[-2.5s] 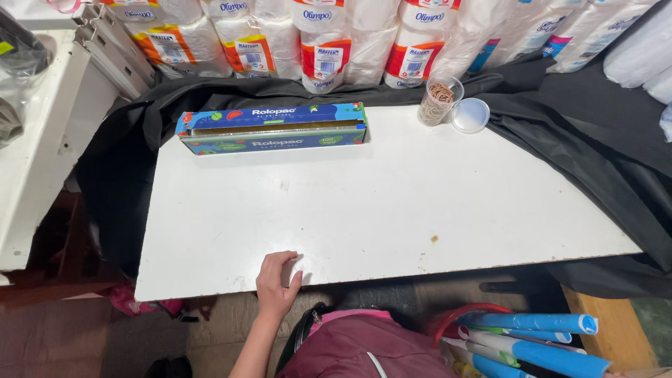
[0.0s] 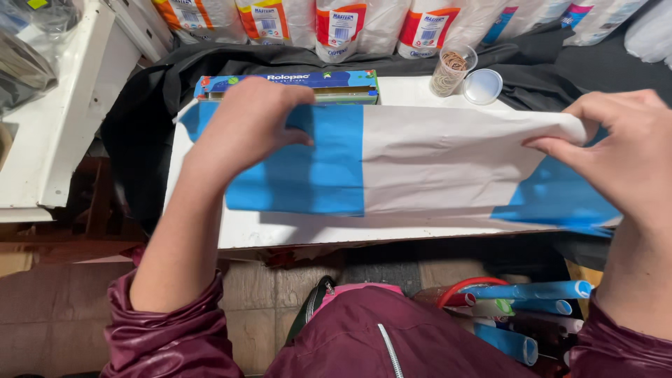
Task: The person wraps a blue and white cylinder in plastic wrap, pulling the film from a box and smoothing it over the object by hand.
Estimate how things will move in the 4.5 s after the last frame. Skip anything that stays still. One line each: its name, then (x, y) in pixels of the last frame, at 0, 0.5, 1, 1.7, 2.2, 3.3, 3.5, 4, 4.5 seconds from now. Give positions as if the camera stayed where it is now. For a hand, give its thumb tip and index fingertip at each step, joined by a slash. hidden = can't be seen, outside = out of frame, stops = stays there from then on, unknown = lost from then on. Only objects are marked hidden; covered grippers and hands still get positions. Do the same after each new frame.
blue and white paper roll: (420, 163) (380, 193) (360, 206) (343, 195) (350, 198) (394, 164) (422, 139) (391, 70) (354, 185)
left hand: (307, 145)/(310, 105) (232, 237)/(232, 239) (250, 271)/(251, 276) (236, 277)/(232, 278) (247, 238)/(237, 241) (328, 185)/(332, 161) (350, 203)/(346, 147) (353, 235)/(356, 232) (311, 229)/(316, 212)
right hand: (527, 139)/(568, 140) (548, 253)/(553, 260) (365, 183)/(354, 161) (368, 136)/(357, 110) (395, 251)/(394, 225) (402, 157)/(402, 149) (440, 135)/(448, 122) (388, 150)/(375, 109) (332, 233)/(334, 200)

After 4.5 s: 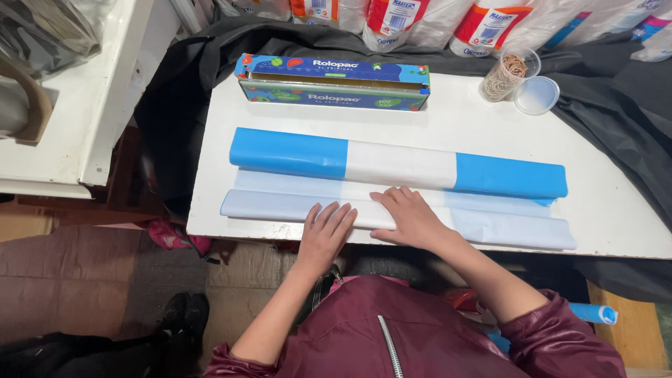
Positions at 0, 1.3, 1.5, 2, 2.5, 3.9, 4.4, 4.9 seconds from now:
blue and white paper roll: (399, 187) (396, 191) (397, 189) (396, 170) (397, 170) (396, 159) (399, 138) (392, 162)
left hand: (349, 227)/(358, 211) (367, 222)/(364, 198) (357, 223)/(355, 205) (359, 184)/(345, 179) (350, 187)/(353, 171) (363, 177)/(356, 157) (372, 132)/(356, 127) (390, 178)/(390, 151)
right hand: (372, 234)/(374, 200) (410, 225)/(415, 203) (411, 223)/(415, 199) (420, 183)/(429, 180) (422, 195)/(431, 175) (423, 183)/(433, 154) (432, 136)/(441, 138) (422, 146)/(429, 156)

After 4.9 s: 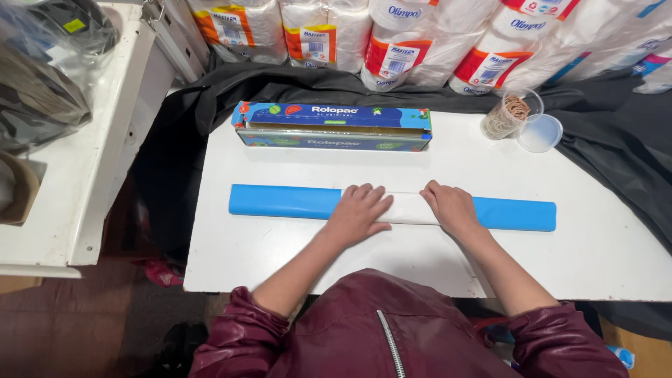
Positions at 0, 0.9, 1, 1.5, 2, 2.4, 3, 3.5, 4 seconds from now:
blue and white paper roll: (394, 208) (387, 210) (388, 209) (390, 209) (385, 210) (380, 212) (376, 212) (371, 211) (370, 212)
left hand: (392, 226)/(391, 198) (329, 218)/(326, 199) (317, 215)/(315, 200) (310, 226)/(307, 212) (311, 229)/(306, 214) (307, 229)/(303, 215) stops
right hand: (424, 190)/(431, 199) (447, 172)/(447, 159) (441, 152)/(440, 141) (422, 141)/(426, 134) (371, 141)/(371, 134) (329, 140)/(326, 132) (276, 137)/(274, 129) (244, 136)/(243, 128) (242, 132)/(236, 118)

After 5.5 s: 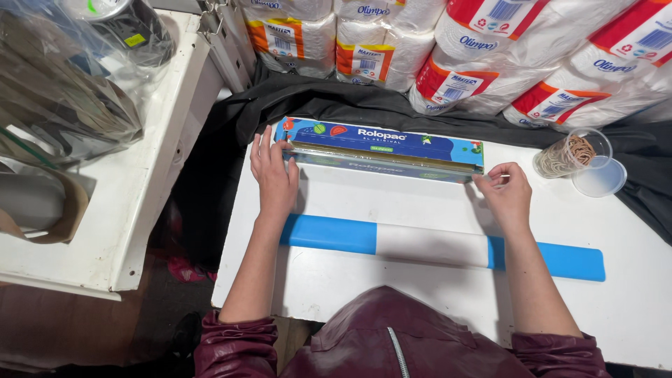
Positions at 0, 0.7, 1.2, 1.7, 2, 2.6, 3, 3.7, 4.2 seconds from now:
left hand: (291, 161)/(290, 152) (294, 145)/(288, 137) (298, 140)/(291, 147) (295, 139)/(294, 147) (296, 138)/(295, 146) (294, 137)/(295, 143) (292, 137)/(293, 144) (290, 143)/(292, 149) (292, 145)/(294, 149)
right hand: (479, 178)/(492, 174) (481, 171)/(483, 153) (476, 159)/(483, 173) (477, 159)/(487, 178) (467, 162)/(472, 175) (473, 156)/(472, 164) (477, 157)/(473, 164) (486, 161)/(483, 172) (495, 161)/(491, 173)

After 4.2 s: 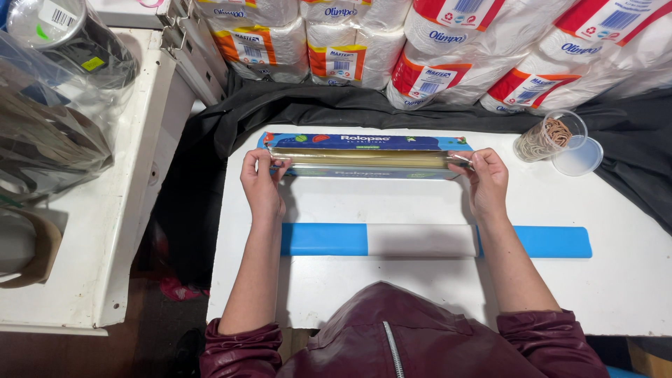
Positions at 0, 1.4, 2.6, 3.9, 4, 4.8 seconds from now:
clear plastic wrap sheet: (370, 161) (371, 158) (381, 143) (373, 221) (374, 219) (376, 216)
left hand: (270, 154)/(272, 158) (263, 147)/(266, 155) (235, 127)/(247, 144) (252, 258)/(254, 271) (252, 257)/(254, 271) (281, 180)/(264, 161)
right hand: (475, 151)/(473, 163) (494, 147)/(491, 159) (562, 129)/(556, 143) (513, 253)/(513, 262) (511, 252)/(512, 262) (519, 254)/(511, 263)

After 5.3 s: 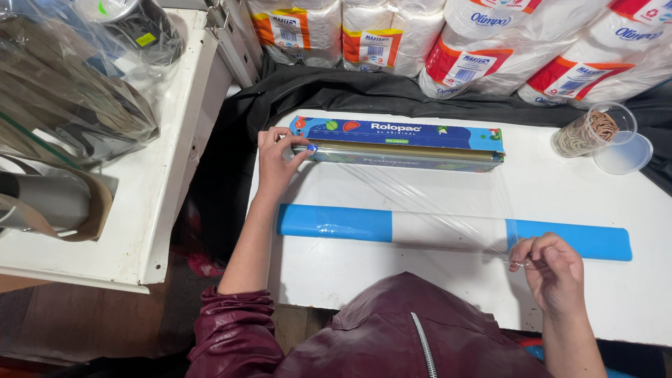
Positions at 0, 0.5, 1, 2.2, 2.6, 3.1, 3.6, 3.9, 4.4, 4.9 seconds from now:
left hand: (312, 151)/(307, 142) (307, 150)/(303, 143) (294, 156)/(285, 143) (297, 221)/(291, 197) (334, 197)/(321, 196) (310, 226)/(311, 230) (306, 246)/(307, 251) (343, 243)/(333, 236) (439, 256)/(438, 258) (408, 259)/(400, 254)
right hand: (548, 250)/(537, 260) (547, 250)/(536, 261) (546, 251)/(535, 262) (531, 257)/(525, 258) (536, 254)/(528, 256) (512, 255)/(514, 256) (479, 265)/(491, 261) (471, 263)/(485, 260) (477, 263)/(489, 262) (481, 260)/(491, 259)

